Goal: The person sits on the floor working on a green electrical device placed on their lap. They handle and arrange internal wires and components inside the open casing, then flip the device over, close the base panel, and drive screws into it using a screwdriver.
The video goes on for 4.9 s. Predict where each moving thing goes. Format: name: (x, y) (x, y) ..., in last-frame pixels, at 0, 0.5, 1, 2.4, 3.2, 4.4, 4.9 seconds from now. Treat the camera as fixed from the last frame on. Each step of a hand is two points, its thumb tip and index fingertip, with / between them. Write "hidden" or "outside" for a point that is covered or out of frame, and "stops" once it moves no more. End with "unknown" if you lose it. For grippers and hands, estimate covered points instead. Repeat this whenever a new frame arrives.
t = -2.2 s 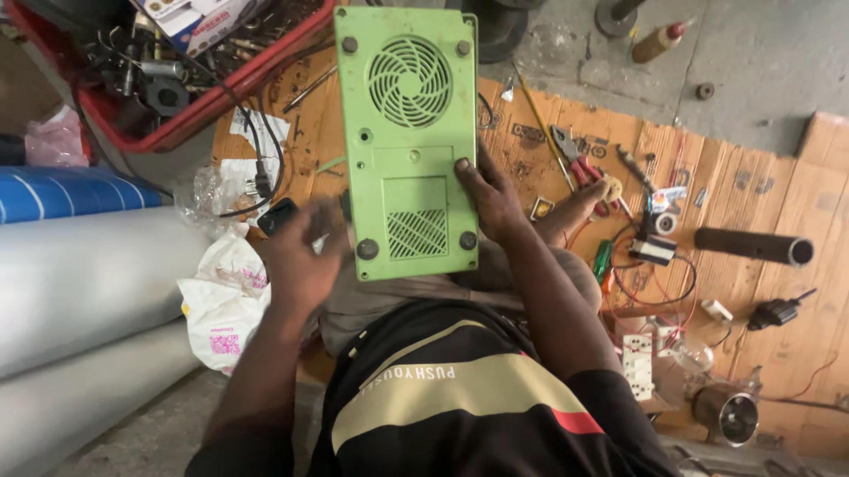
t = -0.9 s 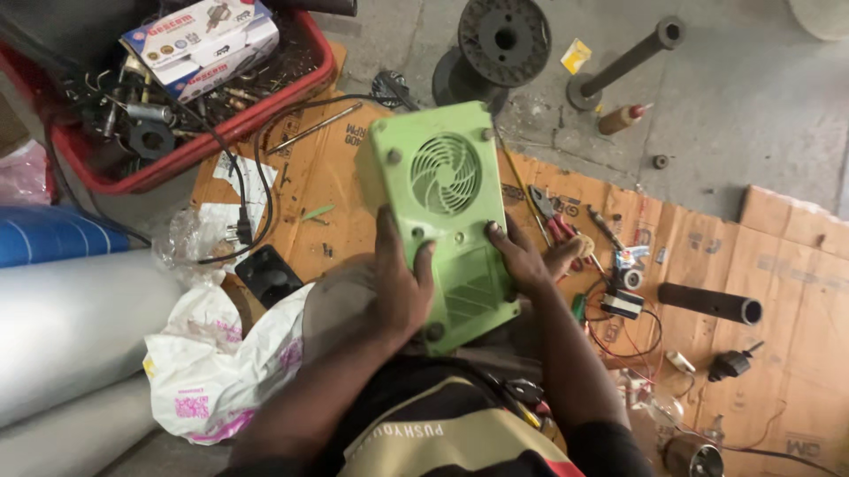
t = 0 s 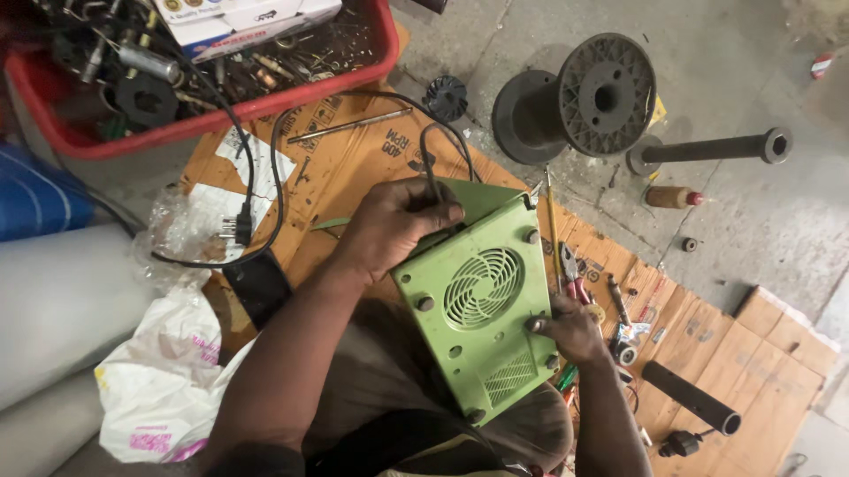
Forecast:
green appliance casing: (464, 265) (486, 222) (483, 256) (432, 320) (495, 279) (487, 296) (483, 298)
green vented base panel: (487, 313) (513, 327) (548, 356) (491, 288) (547, 287) (542, 288) (540, 288)
black power cord with plug: (281, 126) (276, 139) (271, 135) (267, 228) stops
left hand: (460, 211)/(461, 210) (479, 227)/(468, 233) (484, 229)/(462, 235) (468, 238)/(432, 196) (568, 235)/(554, 147) (571, 233)/(550, 155) (566, 233)/(558, 151)
right hand: (515, 317)/(513, 289) (543, 337)/(550, 289) (568, 369)/(597, 321) (455, 369)/(542, 278) (490, 351)/(567, 255) (469, 348)/(570, 255) (465, 351)/(569, 255)

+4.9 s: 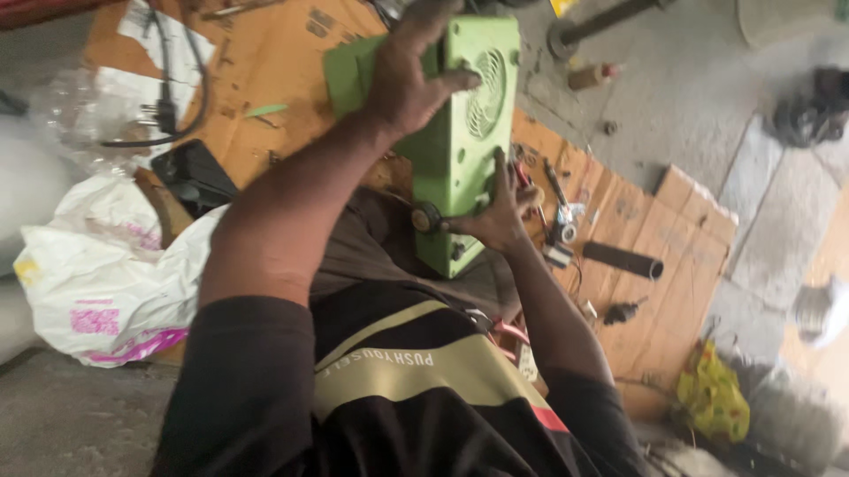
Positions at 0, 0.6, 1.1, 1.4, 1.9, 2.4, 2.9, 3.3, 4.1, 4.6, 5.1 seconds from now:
green appliance casing: (427, 159) (389, 112) (341, 87) (344, 90) (397, 166) (387, 166) (337, 140) (312, 147) (283, 148) (288, 137) (297, 141)
green vented base panel: (478, 139) (459, 134) (428, 114) (416, 120) (398, 166) (387, 166) (342, 143) (305, 155) (264, 156) (268, 145) (278, 150)
left hand: (494, 74)/outside (460, 174)/(380, 116) (408, 134)/(364, 98) (380, 150)/(352, 117) (335, 249)/(319, 193) (349, 280)/(322, 213) (305, 241)/(289, 214) (255, 224)/(235, 210) (229, 171)/(214, 147) (230, 172)/(220, 145) (239, 177)/(235, 152)
right hand: (417, 218)/(502, 112) (421, 220)/(492, 125) (425, 202)/(470, 112) (460, 187)/(483, 141) (448, 227)/(454, 186) (439, 223)/(446, 188) (448, 225)/(432, 226) (440, 262)/(438, 242) (477, 341)/(471, 344) (448, 347)/(445, 342) (455, 356)/(454, 345)

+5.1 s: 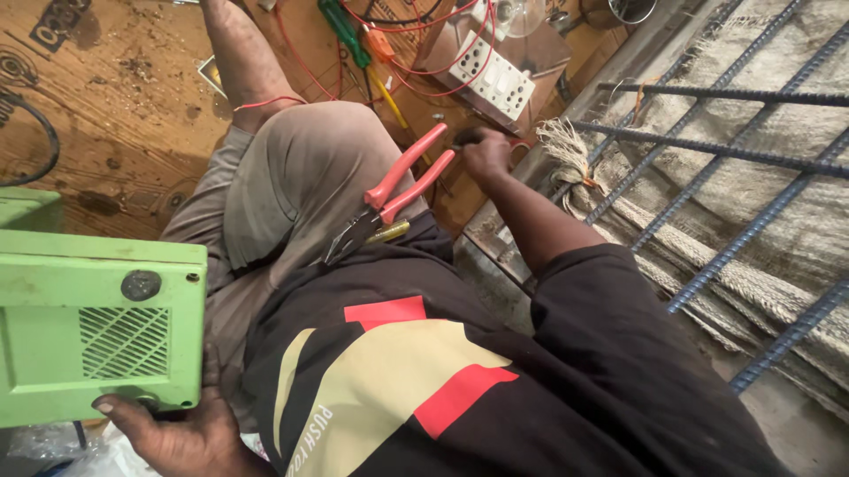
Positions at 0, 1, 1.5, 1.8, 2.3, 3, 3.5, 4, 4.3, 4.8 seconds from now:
green appliance casing: (86, 305) (59, 291) (41, 277) (70, 290) (28, 307) outside (12, 293) (29, 290) (36, 280) (41, 280)
green vented base panel: (96, 331) (72, 310) (51, 297) (80, 312) (40, 333) outside (21, 307) (29, 290) (36, 280) (41, 280)
small metal screw: hidden hidden hidden hidden hidden hidden hidden hidden (91, 196) (111, 193)
left hand: (101, 412)/(99, 360) (135, 389)/(127, 360) (150, 377)/(157, 342) (129, 385)/(130, 347) (102, 395)/(97, 359) (100, 394)/(92, 362) (175, 374)/(148, 361) (164, 254)/(4, 272) (187, 254)/(31, 258) (188, 250)/(36, 256)
right hand: (463, 139)/(454, 130) (429, 111)/(444, 105) (433, 112)/(444, 100) (458, 119)/(455, 112) (433, 129)/(427, 129) (404, 141)/(406, 130) (464, 112)/(474, 114) (239, 97)/(218, 74) (119, 195)/(95, 175) (130, 191)/(94, 184)

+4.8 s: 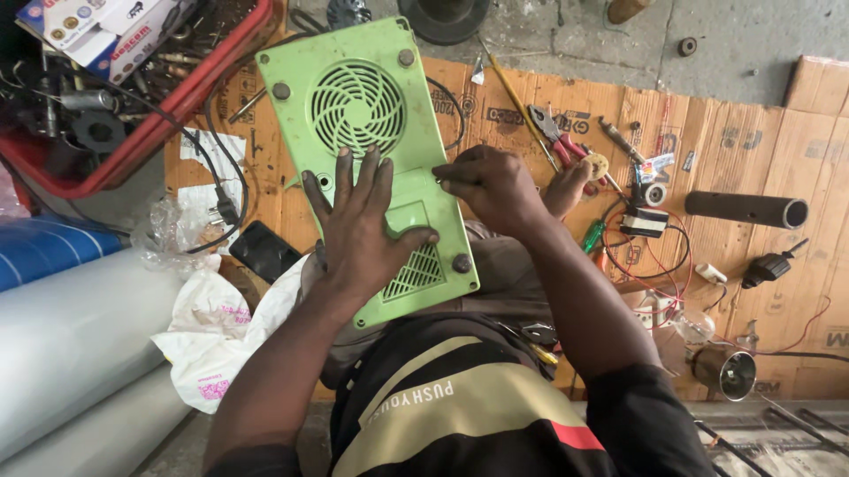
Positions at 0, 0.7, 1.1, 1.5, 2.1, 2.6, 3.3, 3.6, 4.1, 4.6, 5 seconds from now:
green appliance casing: (367, 172) (377, 171) (389, 161) (395, 153) (394, 152) (396, 155) (395, 153) (397, 154) (397, 152) (398, 153) (397, 164)
green vented base panel: (367, 172) (377, 171) (389, 161) (395, 153) (394, 152) (396, 155) (395, 153) (397, 154) (397, 152) (398, 153) (397, 164)
small metal screw: (439, 180) (445, 171) hidden hidden hidden hidden hidden hidden (454, 155) stops
small metal screw: hidden hidden hidden (370, 182) (382, 179) (380, 182) (384, 187) (372, 193) (381, 196) (392, 199) (400, 201)
left hand: (433, 239)/(385, 164) (390, 210)/(333, 159) (387, 216)/(334, 169) (390, 211)/(339, 168) (389, 210)/(333, 167) (391, 209)/(338, 164) (391, 209)/(338, 166) (393, 209)/(338, 165) (396, 205)/(339, 164) (394, 204)/(336, 163) (399, 204)/(345, 166)
right hand: (448, 189)/(439, 169) (451, 165)/(452, 145) (404, 175)/(401, 162) (394, 173)/(377, 163) (398, 175)/(383, 153) (403, 172)/(395, 160) (408, 177)/(397, 167) (385, 188)/(381, 177) (362, 194)/(369, 172) (357, 195)/(363, 175) (499, 177)/(489, 163)

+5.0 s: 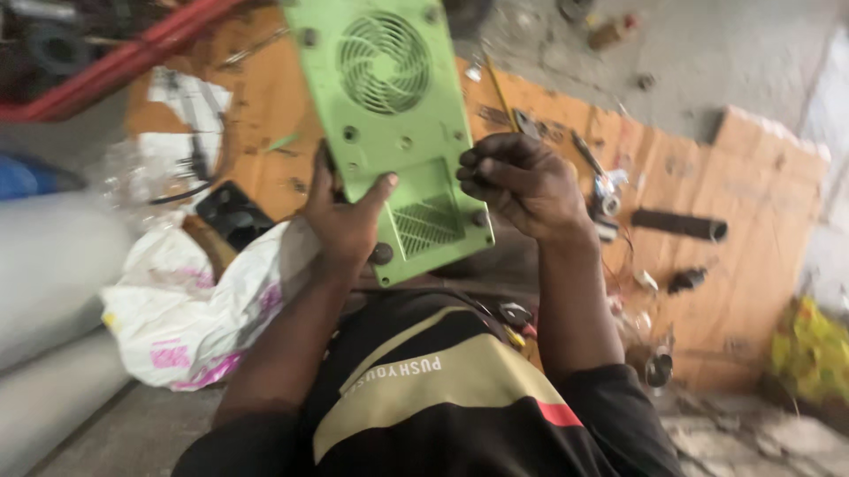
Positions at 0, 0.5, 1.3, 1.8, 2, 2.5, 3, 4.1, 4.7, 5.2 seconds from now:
green appliance casing: (395, 139) (377, 125) (382, 128) (389, 122) (391, 120) (384, 118) (382, 111) (412, 119) (418, 106) (418, 106)
green vented base panel: (395, 139) (377, 125) (382, 128) (389, 122) (391, 120) (384, 118) (382, 111) (412, 119) (418, 107) (418, 106)
long green-handled screwdriver: (559, 237) (559, 237) (559, 237) (559, 237) (559, 237) (559, 237) (559, 237) (731, 197) (679, 168) (602, 155)
small metal screw: hidden (505, 226) (501, 224) (551, 158) stops
small metal screw: hidden hidden hidden (538, 247) (499, 257) (487, 250) stops
left hand: (391, 179)/(341, 133) (385, 180)/(331, 137) (389, 180)/(333, 136) (422, 166)/(359, 139) (424, 164)/(367, 139) (420, 165)/(357, 143) (415, 162)/(362, 133) (362, 168)/(342, 132) (418, 187)/(418, 147) (420, 189)/(420, 149)
right hand: (493, 165)/(484, 150) (513, 236)/(511, 226) (507, 231)/(505, 218) (525, 258)/(517, 241) (490, 272)/(487, 258) (467, 265)/(468, 254) (457, 258)/(465, 251) (748, 188)/(738, 187) (654, 142)/outside (590, 129)/(784, 50)

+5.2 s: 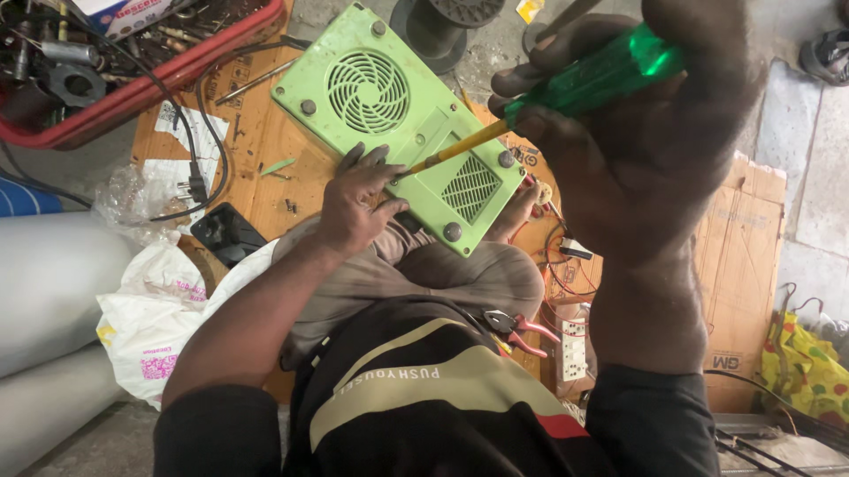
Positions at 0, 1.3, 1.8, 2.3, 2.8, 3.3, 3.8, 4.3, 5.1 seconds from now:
green appliance casing: (401, 130) (408, 98) stops
green vented base panel: (401, 130) (401, 105) stops
long green-handled screwdriver: (524, 113) (503, 110) (494, 113) (454, 96) (364, 131) (421, 83) (558, 28) (545, 28) (548, 29)
left hand: (405, 206)/(403, 169) (446, 152)/(442, 134) (433, 156)/(450, 144) (414, 169)/(416, 147) (355, 182)/(361, 182) (379, 174)/(384, 162) (455, 120)/(462, 103) (454, 114)/(462, 98) (454, 109)/(463, 90)
right hand: (535, 120)/(652, 34) (438, 150)/(466, 103) (442, 155)/(455, 110) (418, 143)/(453, 79) (449, 160)/(457, 99) (440, 106)/outside outside/(637, 18) (619, 8)/outside (633, 1)/(620, 5)

